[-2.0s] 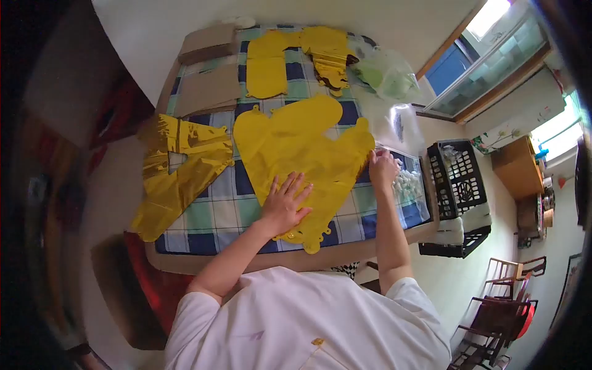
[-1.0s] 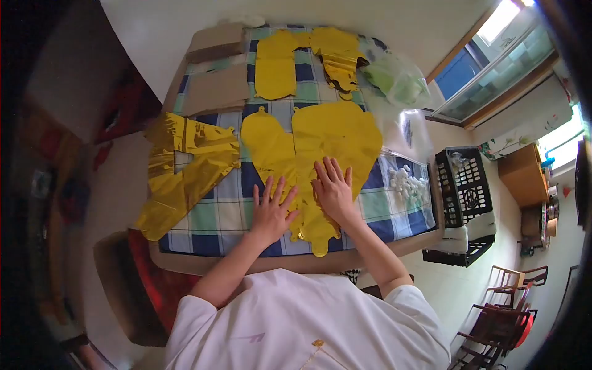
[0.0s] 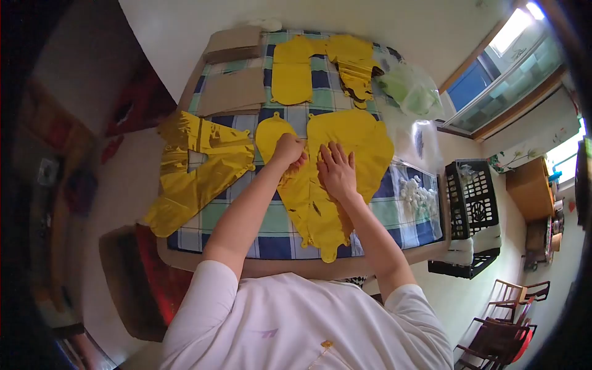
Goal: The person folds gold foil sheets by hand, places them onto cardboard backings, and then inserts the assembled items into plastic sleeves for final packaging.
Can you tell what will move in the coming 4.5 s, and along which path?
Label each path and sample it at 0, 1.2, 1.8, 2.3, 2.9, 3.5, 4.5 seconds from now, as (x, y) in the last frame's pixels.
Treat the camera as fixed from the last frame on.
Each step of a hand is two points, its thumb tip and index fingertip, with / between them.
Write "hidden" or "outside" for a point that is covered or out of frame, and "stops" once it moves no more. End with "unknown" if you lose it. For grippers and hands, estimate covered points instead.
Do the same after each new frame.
gold curved foil balloon: (295, 68) (292, 60) (293, 58) (292, 57) (292, 56) (293, 54) (292, 0)
left hand: (303, 143)/(305, 151) (294, 92)/(291, 92) (295, 79)/(290, 80) (298, 92)/(297, 91) (298, 85)/(295, 84) (297, 76)/(294, 75) outside
right hand: (322, 164)/(325, 147) (301, 115)/(303, 99) (307, 107)/(305, 98) (305, 93)/(307, 88) (306, 101)/(301, 88) (298, 111)/(294, 103) (297, 114)/(293, 100)

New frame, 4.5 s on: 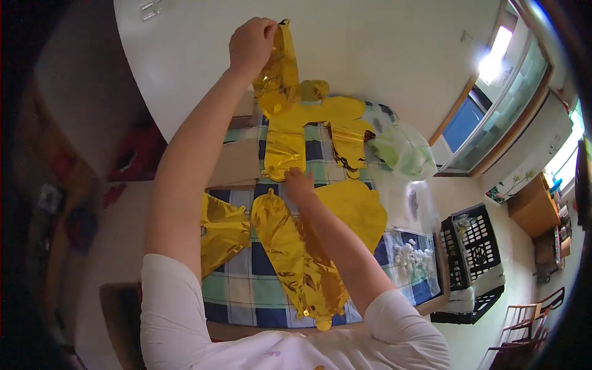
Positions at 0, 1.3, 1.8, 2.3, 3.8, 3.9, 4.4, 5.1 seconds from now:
gold curved foil balloon: (278, 79) (328, 257) (329, 248) (337, 238) stops
left hand: (273, 26)/(272, 24) (325, 324)/(333, 320) (322, 293)/(318, 270) (332, 278)/(336, 253) (332, 291)/(339, 271) (332, 291)/(338, 271) (333, 292)/(334, 265) (333, 292)/(333, 268)
right hand: (291, 187)/(287, 173) (366, 228)/(369, 213) (356, 251)/(358, 240) (356, 251)/(358, 239) (366, 249)/(375, 239) (366, 248)/(374, 238) (366, 245)/(372, 241) (345, 262)/(341, 248)

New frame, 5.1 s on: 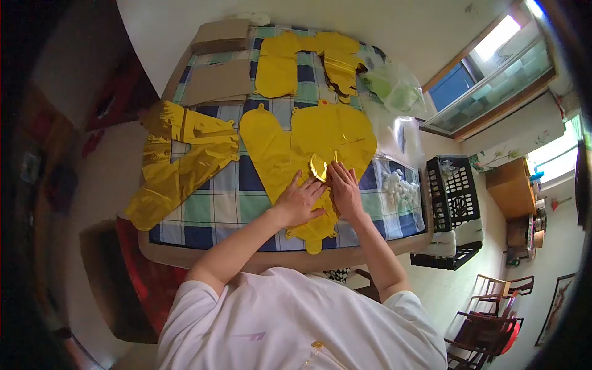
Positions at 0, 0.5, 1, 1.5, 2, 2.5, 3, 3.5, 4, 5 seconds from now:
gold curved foil balloon: (330, 148) (333, 146) (329, 143) (325, 142) (323, 140) (319, 133) (314, 131) (312, 129) (312, 129) hidden
left hand: (323, 212)/(324, 185) (322, 191)/(324, 173) stops
right hand: (335, 182)/(331, 166) (336, 178)/(335, 165) (367, 121)/(371, 122) (344, 136)/(344, 122) (341, 126)/(341, 119) (357, 92)/(353, 90) (325, 128)/(325, 115) (364, 166)/(371, 168) (339, 155)/(338, 151) (334, 163)/(332, 149)

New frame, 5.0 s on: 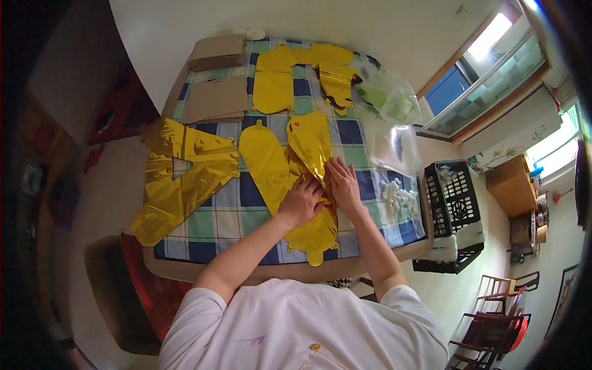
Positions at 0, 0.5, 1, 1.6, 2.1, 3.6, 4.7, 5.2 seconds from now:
gold V-shaped foil balloon: (303, 202) (304, 202) (304, 199) (304, 198) (304, 201) (308, 202) (300, 193) (293, 192)
left hand: (322, 204)/(321, 190) (337, 168)/(338, 164) (323, 162)/(326, 149) (323, 162)/(325, 145) (319, 166)/(325, 148) (323, 161)/(325, 148) (279, 130)/(276, 126) (256, 150)/(240, 141)
right hand: (333, 176)/(330, 162) (333, 178)/(329, 166) (333, 175)/(329, 161) (329, 141)/(326, 129) (333, 147)/(329, 137) (352, 240)/(343, 235) (320, 153)/(322, 144) (320, 153)/(321, 145)

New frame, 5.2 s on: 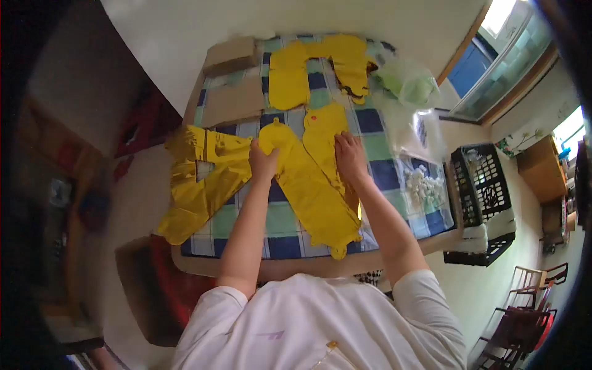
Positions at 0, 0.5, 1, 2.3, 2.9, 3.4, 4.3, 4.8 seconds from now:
gold V-shaped foil balloon: (314, 185) (321, 182) (323, 182) (332, 187) stops
left hand: (275, 147)/(259, 139) (270, 124)/(275, 128) (295, 154)/(283, 142) (326, 166)/(320, 148) (321, 160)/(319, 144) (321, 159)/(318, 143) (312, 159)/(310, 141) (319, 160)/(312, 140)
right hand: (340, 145)/(339, 136) (339, 145)/(339, 136) (339, 145)/(339, 137) (339, 152)/(337, 135) (338, 154)/(336, 137) (344, 143)/(346, 132) (333, 152)/(338, 137) (331, 153)/(335, 137)

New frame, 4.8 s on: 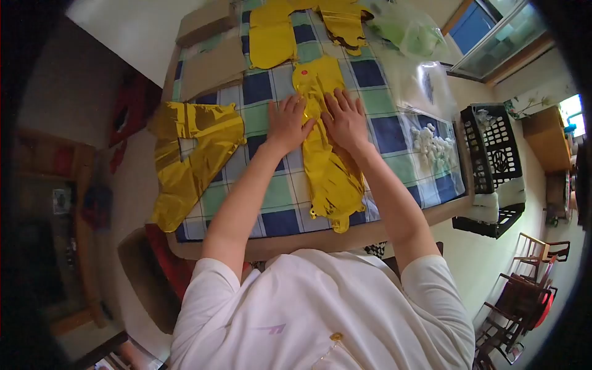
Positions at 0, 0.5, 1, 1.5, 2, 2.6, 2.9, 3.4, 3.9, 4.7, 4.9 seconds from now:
gold V-shaped foil balloon: (328, 148) (329, 148) (326, 152) (323, 148) (322, 146) (324, 144) (322, 146) (299, 131) stops
brown cardboard sheet: (213, 68) (213, 68) (213, 68) (213, 68) (213, 68) (213, 68) (213, 68) (213, 68) (208, 67) (327, 161) (336, 175)
left hand: (312, 121)/(302, 99) (310, 148)/(300, 104) (308, 208)/(305, 151) (312, 121)/(303, 100) (311, 108)/(295, 85) (323, 122)/(318, 102) (321, 122)/(318, 102) (322, 121)/(318, 102) (226, 84)/(225, 71) (341, 189)/(345, 167) (323, 181)/(319, 157)
right hand: (325, 112)/(330, 94) (325, 113)/(329, 94) (324, 114)/(329, 94) (325, 114)/(330, 95) (324, 114)/(329, 95) (332, 109)/(332, 90) (335, 102)/(332, 87) (330, 237)/(316, 231) (387, 152)/(382, 144) (377, 135)/(375, 125) (365, 155)/(365, 137)

